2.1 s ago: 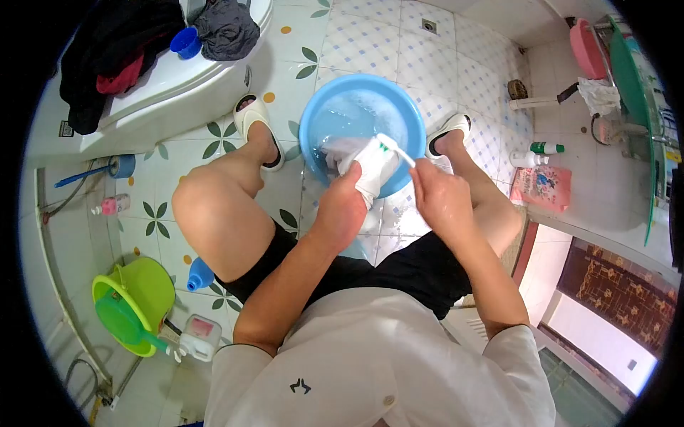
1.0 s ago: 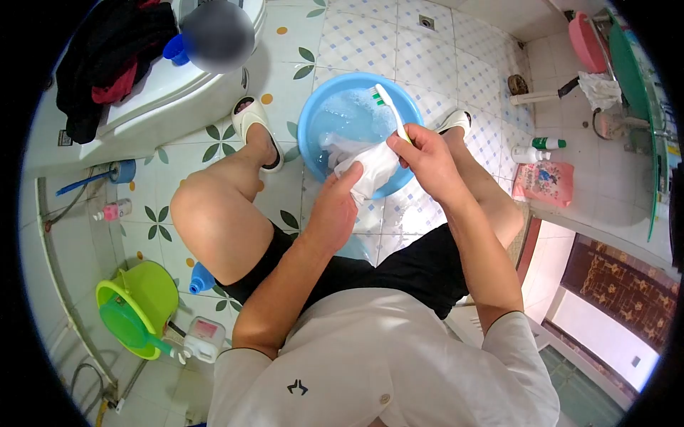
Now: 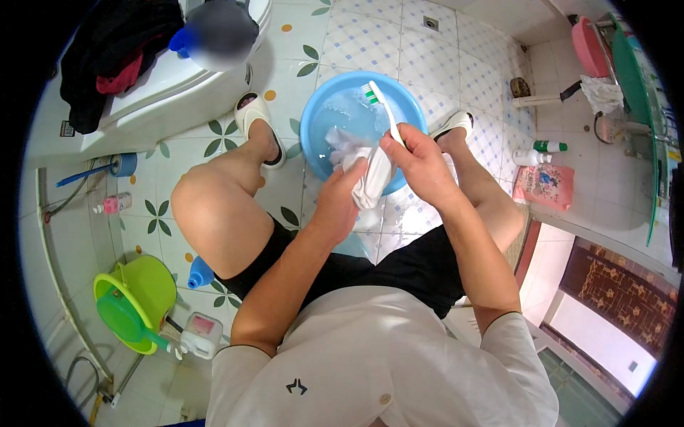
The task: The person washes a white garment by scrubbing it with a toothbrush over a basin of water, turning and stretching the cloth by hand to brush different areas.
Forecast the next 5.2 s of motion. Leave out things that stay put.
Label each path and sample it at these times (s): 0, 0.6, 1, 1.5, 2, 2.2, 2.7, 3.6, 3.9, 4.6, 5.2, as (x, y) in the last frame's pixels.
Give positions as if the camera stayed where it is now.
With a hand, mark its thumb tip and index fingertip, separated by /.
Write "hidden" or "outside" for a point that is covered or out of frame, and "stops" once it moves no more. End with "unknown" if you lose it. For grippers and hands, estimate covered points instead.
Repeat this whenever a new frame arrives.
white garment: (366, 169) (365, 171) (365, 172) (361, 171) (359, 172) (359, 172) (344, 162) (348, 159) (348, 158) (346, 156) (344, 154)
white and green toothbrush: (390, 115) (392, 112) (391, 119) (378, 122) (389, 121) (396, 123) (413, 177) (414, 162) (399, 169) (395, 164) (386, 169)
left hand: (361, 159)/(372, 148) (358, 160)/(371, 158) (361, 166)/(379, 161) (354, 158)/(369, 149) (350, 153)/(367, 146) (348, 153)/(365, 148) (356, 160)/(373, 162) (360, 164)/(374, 161) (362, 166)/(375, 168) (347, 159)/(368, 150) (344, 157)/(365, 146)
right hand: (384, 140)/(382, 147) (384, 140)/(385, 148) (386, 146)/(388, 152) (373, 149)/(374, 153) (378, 149)/(376, 151) (389, 146)/(383, 150) (421, 194)/(418, 190) (417, 183)/(418, 179) (407, 188)/(409, 184) (403, 182)/(406, 179) (396, 184)/(400, 181)

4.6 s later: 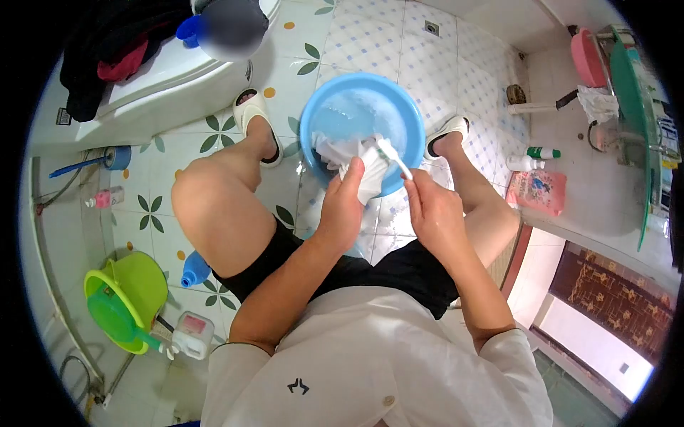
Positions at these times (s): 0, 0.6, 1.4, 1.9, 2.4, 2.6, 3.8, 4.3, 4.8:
white and green toothbrush: (402, 165) (393, 170) (396, 170) (386, 176) (383, 177) (386, 175) (392, 160) (394, 158) (390, 153)
right hand: (409, 184)/(412, 181) (402, 185)/(405, 182) (404, 187)/(405, 182) (397, 192)/(400, 187) (392, 193)/(397, 188) (399, 185)/(404, 181) (399, 180)/(405, 178) (399, 173)/(405, 172) (394, 168)/(399, 170)

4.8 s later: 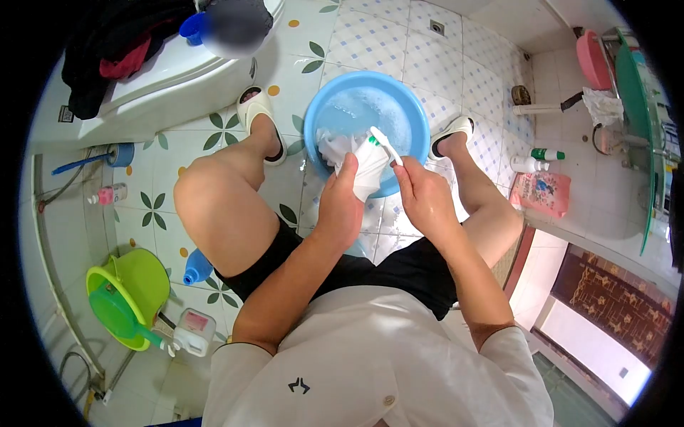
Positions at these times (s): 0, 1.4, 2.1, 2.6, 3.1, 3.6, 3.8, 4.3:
white and green toothbrush: (394, 154) (407, 156) (400, 162) (407, 157) (414, 152) (410, 154) (398, 165) (401, 163)
left hand: (350, 153)/(370, 143) (354, 154)/(374, 148) (360, 159)/(377, 157) (358, 158)/(373, 156) stops
right hand: (399, 169)/(403, 171) (413, 167)/(418, 161) (417, 167)/(423, 162) (422, 162)/(430, 157) (426, 158)/(427, 154) (423, 163)/(425, 155) (418, 169)/(425, 164) (411, 175)/(421, 173)

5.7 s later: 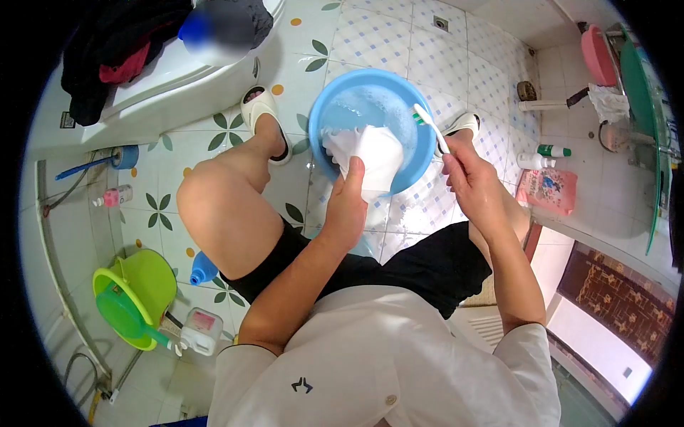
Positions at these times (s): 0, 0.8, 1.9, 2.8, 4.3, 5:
white garment: (367, 154) (356, 149) (337, 146) (346, 145) stops
white and green toothbrush: (437, 132) (363, 58) (187, 21) (207, 9) (390, 135) (385, 147)
left hand: (355, 155)/(370, 143) (353, 157)/(375, 156) (336, 152)/(361, 153) (332, 153)/(358, 152) (335, 141)/(358, 129) (334, 142)/(360, 129)
right hand: (446, 159)/(443, 145) (394, 85)/(383, 61) (215, 7)/(221, 5) outside/(236, 3) (433, 158)/(421, 138) (429, 167)/(415, 146)

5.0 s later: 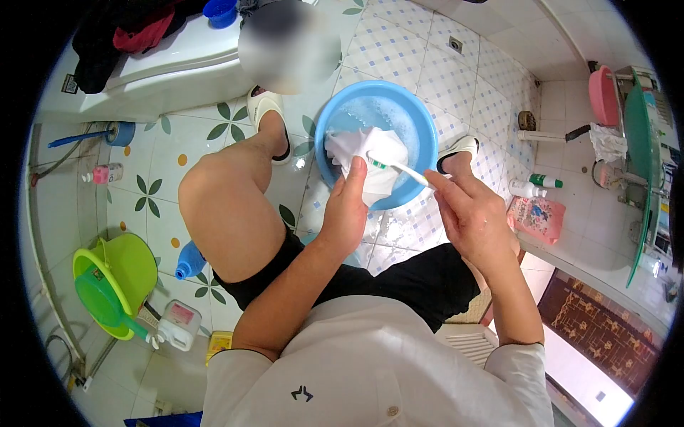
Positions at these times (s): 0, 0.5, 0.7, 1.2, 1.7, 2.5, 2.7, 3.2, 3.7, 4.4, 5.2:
white and green toothbrush: (406, 169) (412, 161) (418, 158) (419, 156) (417, 159) (432, 161) (427, 164) (422, 175) (413, 174) (425, 157) (418, 163)
right hand: (445, 194)/(436, 173) (450, 192)/(440, 170) (452, 189)/(445, 167) (451, 185)/(444, 163) (449, 186)/(441, 164) (459, 189)/(455, 169) (454, 192)/(450, 173) (437, 195)/(436, 186) (431, 190)/(432, 182) (436, 180)/(435, 177) (424, 192)/(428, 189)

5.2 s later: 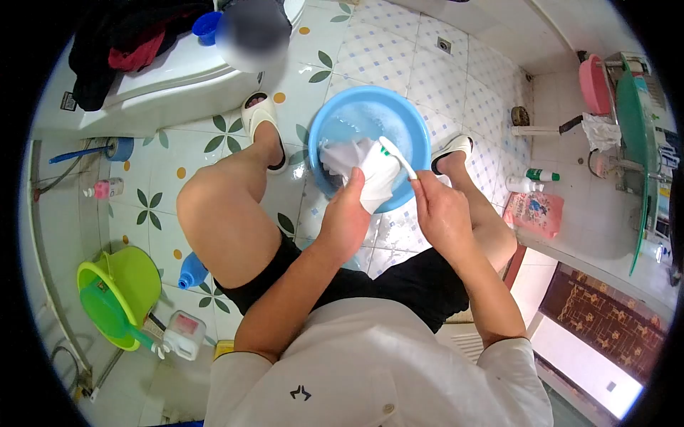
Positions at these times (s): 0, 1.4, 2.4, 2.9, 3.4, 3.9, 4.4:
white and green toothbrush: (405, 163) (388, 195) (398, 183) (401, 181) (391, 193) (392, 176) (380, 193)
right hand: (412, 192)/(417, 188) (393, 213)/(400, 206) (403, 207)/(407, 204) (404, 202)/(412, 198) (396, 217)/(397, 187) (398, 208)/(400, 167) (390, 223)/(394, 179)

